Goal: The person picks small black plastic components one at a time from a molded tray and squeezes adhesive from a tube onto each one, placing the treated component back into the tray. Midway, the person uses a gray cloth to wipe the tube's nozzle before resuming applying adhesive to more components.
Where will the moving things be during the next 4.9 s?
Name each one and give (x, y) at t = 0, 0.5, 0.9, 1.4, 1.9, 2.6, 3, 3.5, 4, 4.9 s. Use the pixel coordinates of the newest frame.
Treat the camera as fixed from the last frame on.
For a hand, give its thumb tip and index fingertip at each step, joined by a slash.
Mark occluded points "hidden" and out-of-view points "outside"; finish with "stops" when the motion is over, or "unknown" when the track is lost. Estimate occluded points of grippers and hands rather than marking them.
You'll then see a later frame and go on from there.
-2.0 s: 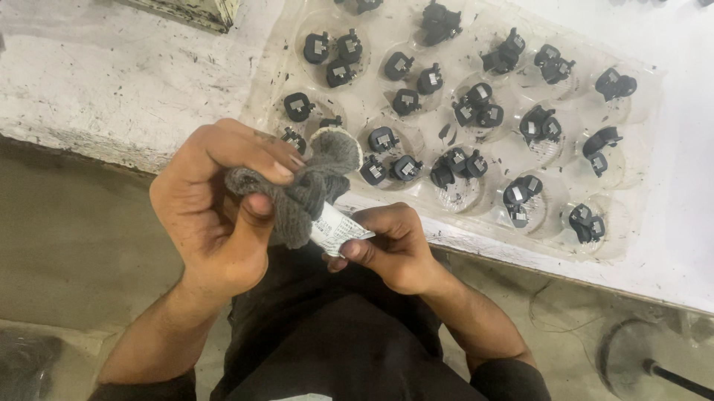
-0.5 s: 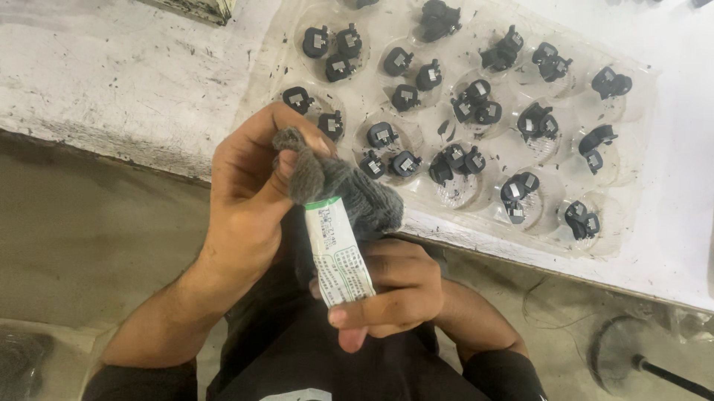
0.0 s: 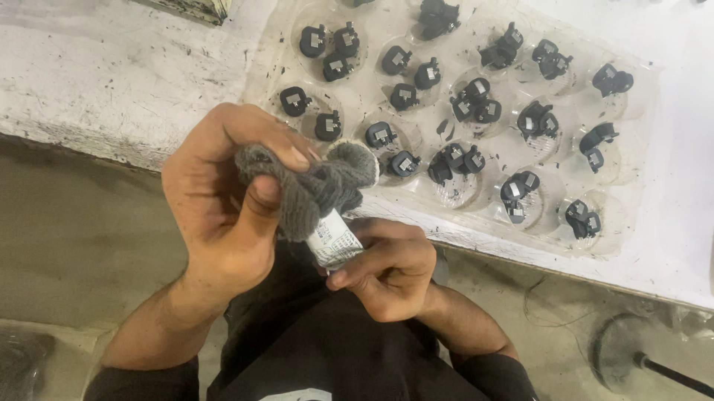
white and blue adhesive tube: (334, 239) (343, 238) (334, 245) (338, 260) (335, 275) (375, 219) (355, 224) (325, 202) (383, 168) (520, 219)
gray knit cloth: (310, 185) (311, 196) (332, 194) (337, 198) (326, 204) (340, 185) (315, 214) (264, 222) (74, 12) outside
left hand: (272, 186)/(290, 163) (284, 202)/(295, 177) (299, 170)/(317, 176) (289, 180)/(312, 183) (278, 209)/(296, 201) (310, 205)/(304, 200) (285, 194)/(284, 186) (238, 193)/(243, 199) outside/(77, 4) (416, 21)/outside
right hand: (339, 276)/(344, 274) (340, 258)/(367, 255) (332, 312)/(324, 294) (333, 337)/(324, 293) (346, 346)/(348, 248) (388, 241)/(386, 204) (364, 232)/(382, 224) (343, 209)/(348, 185) (407, 177)/(389, 157) (538, 235)/(528, 213)

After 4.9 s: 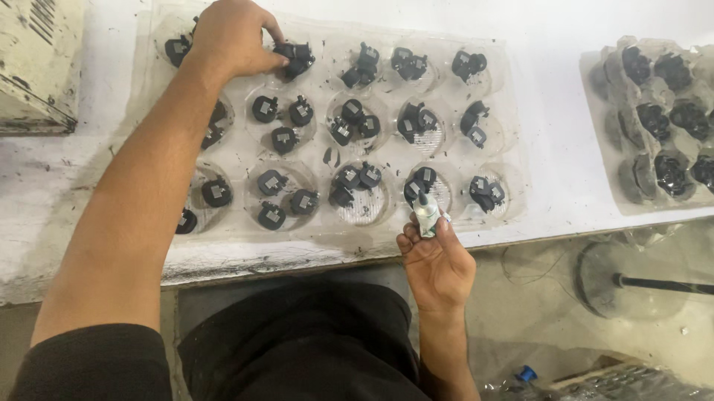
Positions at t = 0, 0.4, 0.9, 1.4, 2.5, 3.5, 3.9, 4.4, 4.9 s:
white and blue adhesive tube: (427, 214) (412, 186) (369, 182) (369, 205) (364, 220) (377, 230) (369, 222) (365, 223) (407, 193)
small black plastic component: (286, 52) (224, 33) (247, 149) (243, 181) (252, 197) (284, 214) (285, 217) (283, 219) (253, 137)
left hand: (281, 66)/(275, 41) (245, 48)/(222, 27) (283, 169)/(253, 124) (269, 198)/(246, 149) (275, 212)/(252, 164) (284, 238)/(290, 192) (282, 243)/(292, 195) (272, 239)/(294, 192) (267, 159)/(250, 114)
right hand: (446, 223)/(432, 206) (423, 202)/(425, 177) (382, 205)/(412, 176) (378, 228)/(412, 199) (367, 233)/(410, 223) (384, 236)/(425, 229) (372, 233)/(413, 227) (367, 233)/(406, 224) (420, 203)/(447, 195)

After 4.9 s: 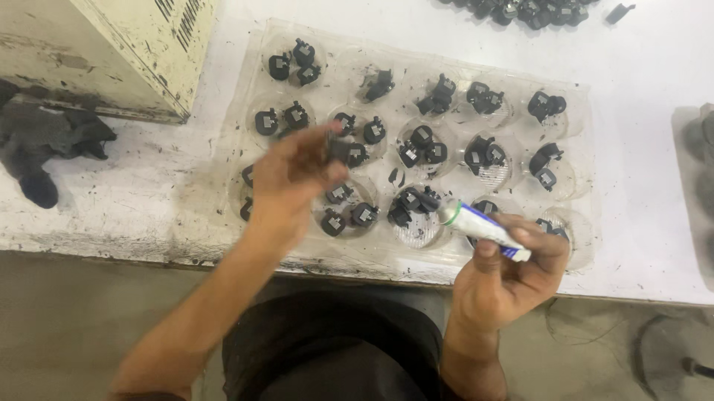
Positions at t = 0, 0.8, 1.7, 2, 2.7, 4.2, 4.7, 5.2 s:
white and blue adhesive tube: (477, 225) (526, 220) (491, 220) (462, 218) (437, 285) (462, 276) (449, 280) (449, 284)
small black plastic component: (337, 150) hidden (349, 66) stops
small black plastic component: (375, 91) (375, 91) (335, 113) (328, 181) (357, 233) (380, 243) (381, 246) (376, 249)
left hand: (345, 172)/(337, 130) (337, 66)/(344, 59) (324, 93)/(336, 93) (339, 198)/(338, 158) (363, 253)/(358, 207) (372, 261)/(374, 222) (374, 263)/(380, 229) (354, 262)/(375, 232)
right hand: (490, 238)/(519, 234) (541, 240)/(543, 221) (501, 235)/(511, 220) (468, 234)/(485, 216) (445, 299)/(483, 302) (463, 289)/(506, 294) (451, 289)/(496, 299) (454, 290)/(496, 299)

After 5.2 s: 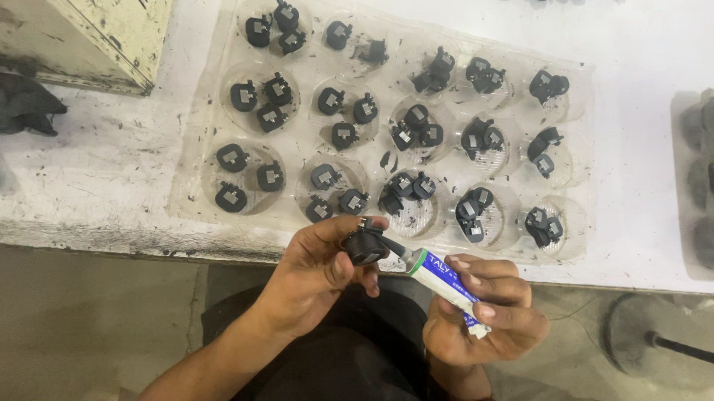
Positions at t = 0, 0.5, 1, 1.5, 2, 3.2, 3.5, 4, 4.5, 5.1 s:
white and blue adhesive tube: (443, 283) (504, 276) (485, 272) (471, 262) (460, 260) (457, 231) (445, 233) (449, 234) (447, 237) (456, 242)
small black plastic component: (365, 246) (340, 82) (348, 51) hidden hidden (349, 61) stops
small black plastic component: (376, 51) (376, 51) (376, 51) (376, 51) hidden (364, 169) (367, 174) (366, 175) (364, 176) (382, 208)
left hand: (342, 260)/(365, 225) (344, 104)/(342, 67) (356, 72)/(325, 55) (373, 44)/(364, 23) (377, 46)/(386, 45) (365, 188)/(364, 140) (367, 198)/(366, 147) (368, 202)/(367, 151) (371, 205)/(369, 150) (376, 226)/(384, 189)
right hand: (448, 290)/(492, 300) (518, 293)/(551, 294) (497, 285)/(535, 287) (484, 271)/(517, 268) (473, 270)/(504, 262) (452, 242)/(499, 247) (440, 242)/(488, 252) (446, 241)/(494, 254) (443, 240)/(493, 255) (456, 248)/(506, 261)

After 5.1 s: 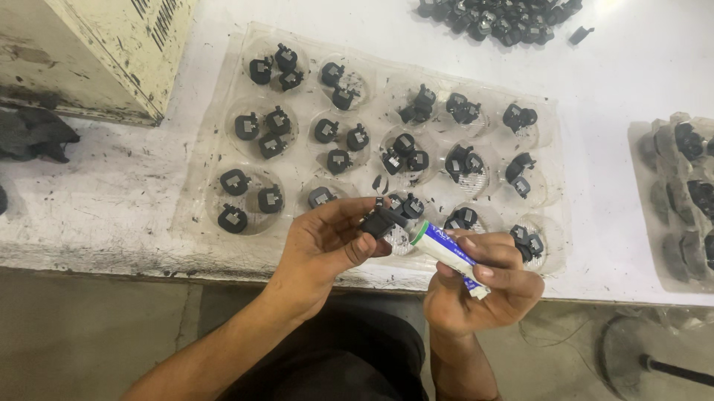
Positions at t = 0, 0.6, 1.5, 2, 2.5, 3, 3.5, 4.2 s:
white and blue adhesive tube: (445, 252) (441, 249) (480, 260) (477, 260) (483, 263) (460, 241) (448, 280) (440, 291)
small black plastic component: (377, 223) (372, 220) (360, 74) (362, 76) (363, 80) stops
small black plastic component: (408, 113) (408, 113) (408, 113) (408, 113) (410, 99) (378, 190) (368, 230) (373, 236)
left hand: (372, 240)/(377, 208) (358, 232)/(374, 204) (360, 87)/(345, 72) (387, 93)/(377, 73) (409, 113)/(392, 101) (377, 214)/(378, 176) (376, 249)/(373, 211) (379, 260)/(378, 210)
right hand: (445, 258)/(490, 267) (440, 253)/(485, 264) (482, 267)/(518, 275) (478, 269)/(512, 272) (491, 272)/(518, 274) (458, 255)/(487, 251) (446, 291)/(483, 292) (440, 293)/(480, 307)

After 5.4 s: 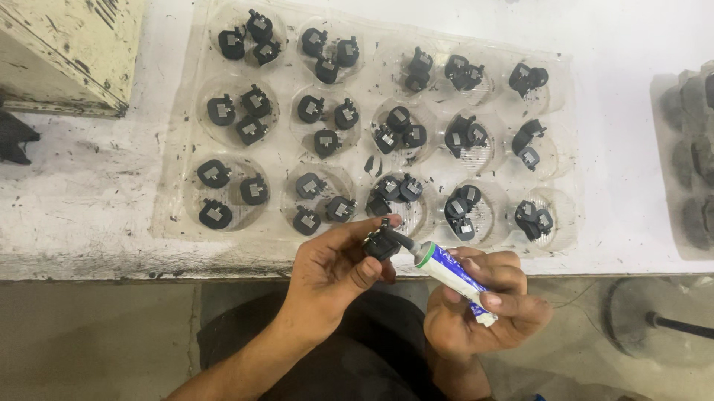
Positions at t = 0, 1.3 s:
white and blue adhesive tube: (452, 275) (512, 282)
small black plastic component: (380, 244) (386, 78)
left hand: (374, 263)/(383, 222) (391, 100)/(391, 60)
right hand: (452, 283)/(495, 293) (520, 295)/(556, 300)

